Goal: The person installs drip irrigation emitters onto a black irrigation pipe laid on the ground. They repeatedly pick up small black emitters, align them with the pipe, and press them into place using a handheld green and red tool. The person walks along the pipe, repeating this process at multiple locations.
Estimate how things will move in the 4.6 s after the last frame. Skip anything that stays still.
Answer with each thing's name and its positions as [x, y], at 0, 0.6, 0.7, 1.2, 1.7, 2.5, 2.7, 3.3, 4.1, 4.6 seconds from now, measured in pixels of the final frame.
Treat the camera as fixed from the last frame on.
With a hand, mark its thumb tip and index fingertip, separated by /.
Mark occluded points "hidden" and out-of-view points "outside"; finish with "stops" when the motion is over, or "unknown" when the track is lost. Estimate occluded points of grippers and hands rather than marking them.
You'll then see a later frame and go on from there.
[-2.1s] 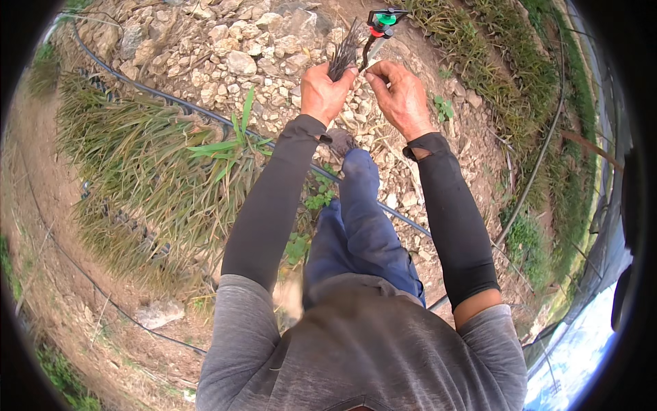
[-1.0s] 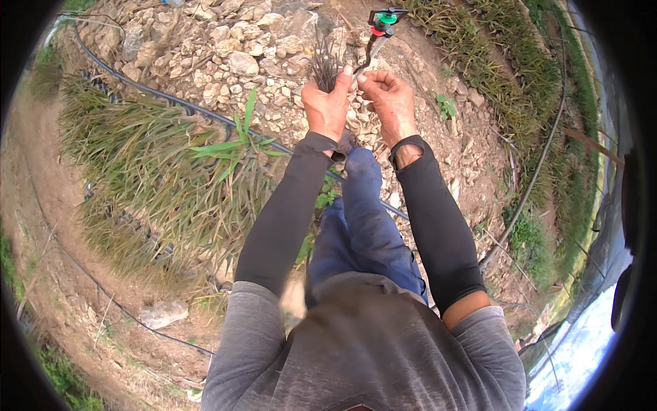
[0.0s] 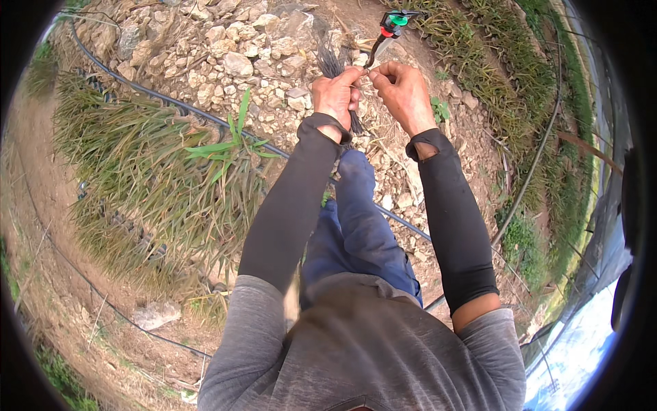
bundle of dark wire ties: [335, 74] [335, 72] [327, 74] [331, 72] [327, 64] [336, 52] [330, 55] [322, 66] [244, 199] [250, 236]
green and red sprinkler on tube: [389, 31] [377, 29] [388, 26] [379, 29] [374, 25] [385, 22] [385, 18] [376, 25] [380, 30] [371, 39]
left hand: [361, 69]/[360, 71] [353, 70]/[348, 70] [347, 68]/[345, 74] [356, 71]/[356, 75] [350, 69]/[347, 66] [358, 56]/[355, 62] [354, 52]/[352, 59] [346, 66]/[344, 62] [254, 194]/[259, 190] [257, 233]/[266, 231]
right hand: [374, 73]/[377, 77] [355, 76]/[353, 74] [356, 78]/[365, 69] [362, 69]/[371, 62] [363, 68]/[370, 61] [367, 71]/[381, 58] [373, 43]/[389, 19] [368, 34]/[377, 31] [376, 49]/[381, 34] [373, 60]/[376, 50]

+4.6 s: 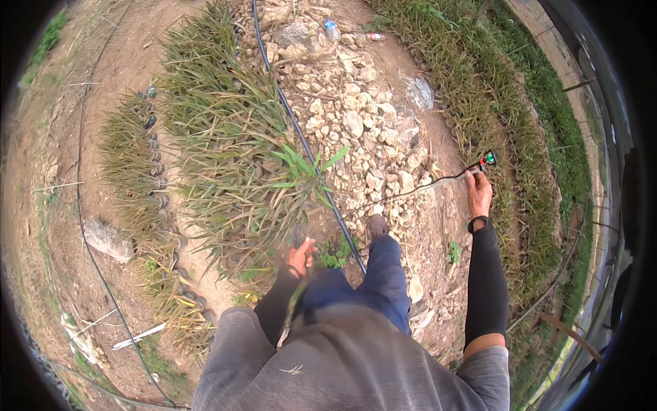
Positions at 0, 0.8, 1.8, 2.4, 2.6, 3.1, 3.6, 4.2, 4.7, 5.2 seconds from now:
bundle of dark wire ties: [299, 237] [290, 270] [325, 149] [320, 47] [305, 26] [268, 10] outside outside outside outside
green and red sprinkler on tube: [485, 161] outside stops
single thin wire tie: hidden hidden hidden [340, 44] [348, 9] outside outside outside outside outside
left hand: [307, 239]/[313, 243] [296, 265]/[308, 260] [333, 140]/[339, 143] [329, 37]/[337, 43] [317, 18]/[324, 23] [272, 3]/[283, 5] outside outside outside outside
right hand: [469, 174]/[471, 171] [304, 282]/[303, 273] [336, 149]/[339, 153] [342, 44]/[343, 47] [351, 5]/[353, 8] outside outside outside outside outside

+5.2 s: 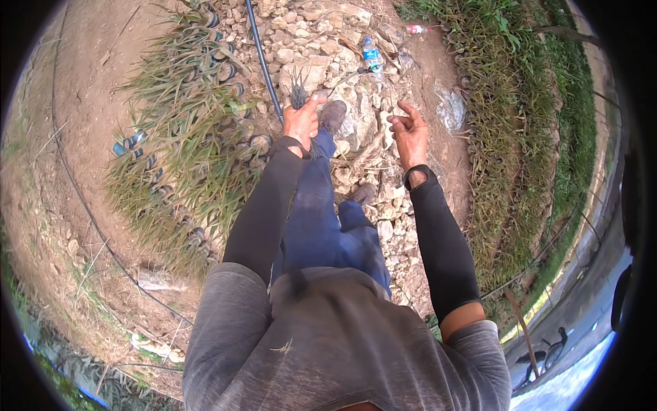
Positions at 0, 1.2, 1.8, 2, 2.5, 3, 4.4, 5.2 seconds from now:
bundle of dark wire ties: [298, 98] [319, 74] [327, 91] [327, 92] [328, 86] [321, 83] [332, 79] [331, 65]
single thin wire tie: [393, 119] [355, 82] [348, 88] [349, 89] [350, 89] [352, 83] [351, 78] [353, 75]
left hand: [317, 96]/[325, 101] [335, 80]/[335, 82] [344, 84]/[347, 91] [348, 85]/[347, 88] [347, 91]/[347, 91] [336, 79]/[336, 84] [347, 65]/[349, 74] [350, 65]/[347, 72]
right hand: [395, 119]/[393, 109] [361, 90]/[360, 83] [352, 94]/[355, 88] [351, 94]/[354, 88] [354, 91]/[352, 84] [368, 89]/[364, 86] [358, 77]/[356, 68] [358, 71]/[353, 64]

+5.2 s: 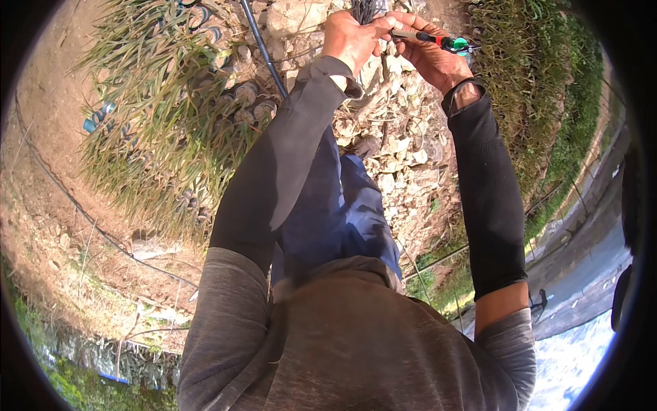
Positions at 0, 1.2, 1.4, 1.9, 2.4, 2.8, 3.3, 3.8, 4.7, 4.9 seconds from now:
left hand: [394, 20]/[386, 28] [390, 26]/[389, 26] [388, 27]/[386, 26] [393, 19]/[383, 33] [391, 12]/[376, 35] [383, 21]/[376, 37] [380, 19]/[372, 28] [380, 22]/[373, 20] [384, 20]/[377, 16] [369, 19]/[373, 13]
right hand: [402, 28]/[392, 15] [402, 26]/[394, 13] [397, 30]/[390, 17] [402, 24]/[395, 5] [399, 23]/[399, 6] [405, 25]/[401, 11] [401, 24]/[398, 12] [399, 27]/[399, 15] [405, 28]/[407, 21] [401, 27]/[399, 19]

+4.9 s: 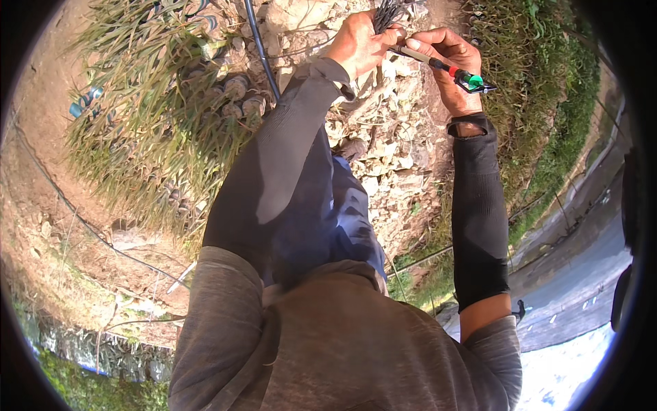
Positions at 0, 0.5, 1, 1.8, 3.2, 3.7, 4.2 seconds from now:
bundle of dark wire ties: [383, 20] [366, 21] [391, 32] [359, 26] [391, 63] [300, 208] [293, 270]
green and red sprinkler on tube: [459, 75] [468, 90] [465, 85] [467, 83] [469, 87] [469, 78] [469, 78]
left hand: [381, 29]/[384, 23] [392, 27]/[391, 29] [411, 45]/[394, 39] [393, 33]/[385, 41] [400, 66]/[389, 50] [315, 206]/[333, 205] [293, 265]/[311, 262]
right hand: [416, 45]/[415, 36] [415, 51]/[405, 43] [411, 47]/[408, 41] [428, 60]/[417, 43] [420, 77]/[435, 49] [427, 173]/[429, 155] [416, 230]/[420, 215]

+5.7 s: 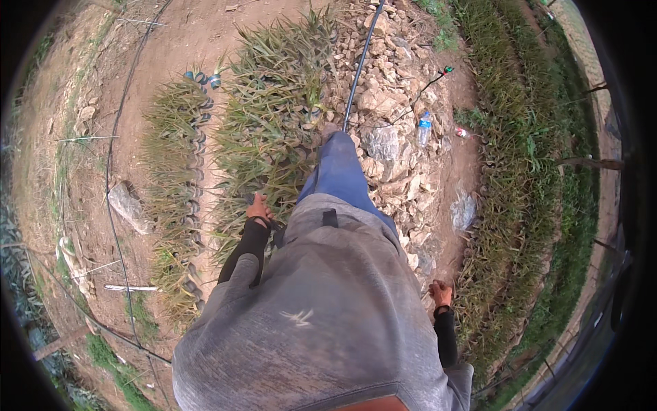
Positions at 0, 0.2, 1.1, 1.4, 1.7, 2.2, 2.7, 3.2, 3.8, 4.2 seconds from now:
bundle of dark wire ties: [253, 199] [253, 182] [230, 85] [238, 87] [243, 92] [242, 89] [256, 63] outside outside outside
green and red sprinkler on tube: [445, 72] [445, 72] [449, 79] [448, 84] [451, 83] [455, 89] hidden hidden hidden hidden
left hand: [255, 193]/[265, 198] [253, 176]/[262, 183] [238, 83]/[240, 90] [245, 83]/[247, 91] [249, 87]/[251, 95] [247, 86]/[252, 91] [260, 58]/[267, 60] outside [258, 19]/[260, 22] outside
right hand: [435, 281]/[433, 281] [432, 289]/[429, 292] [436, 92]/[440, 94] [435, 96]/[439, 99] [435, 94]/[440, 97] [378, 98]/[383, 102] [417, 32]/[419, 38] outside outside outside

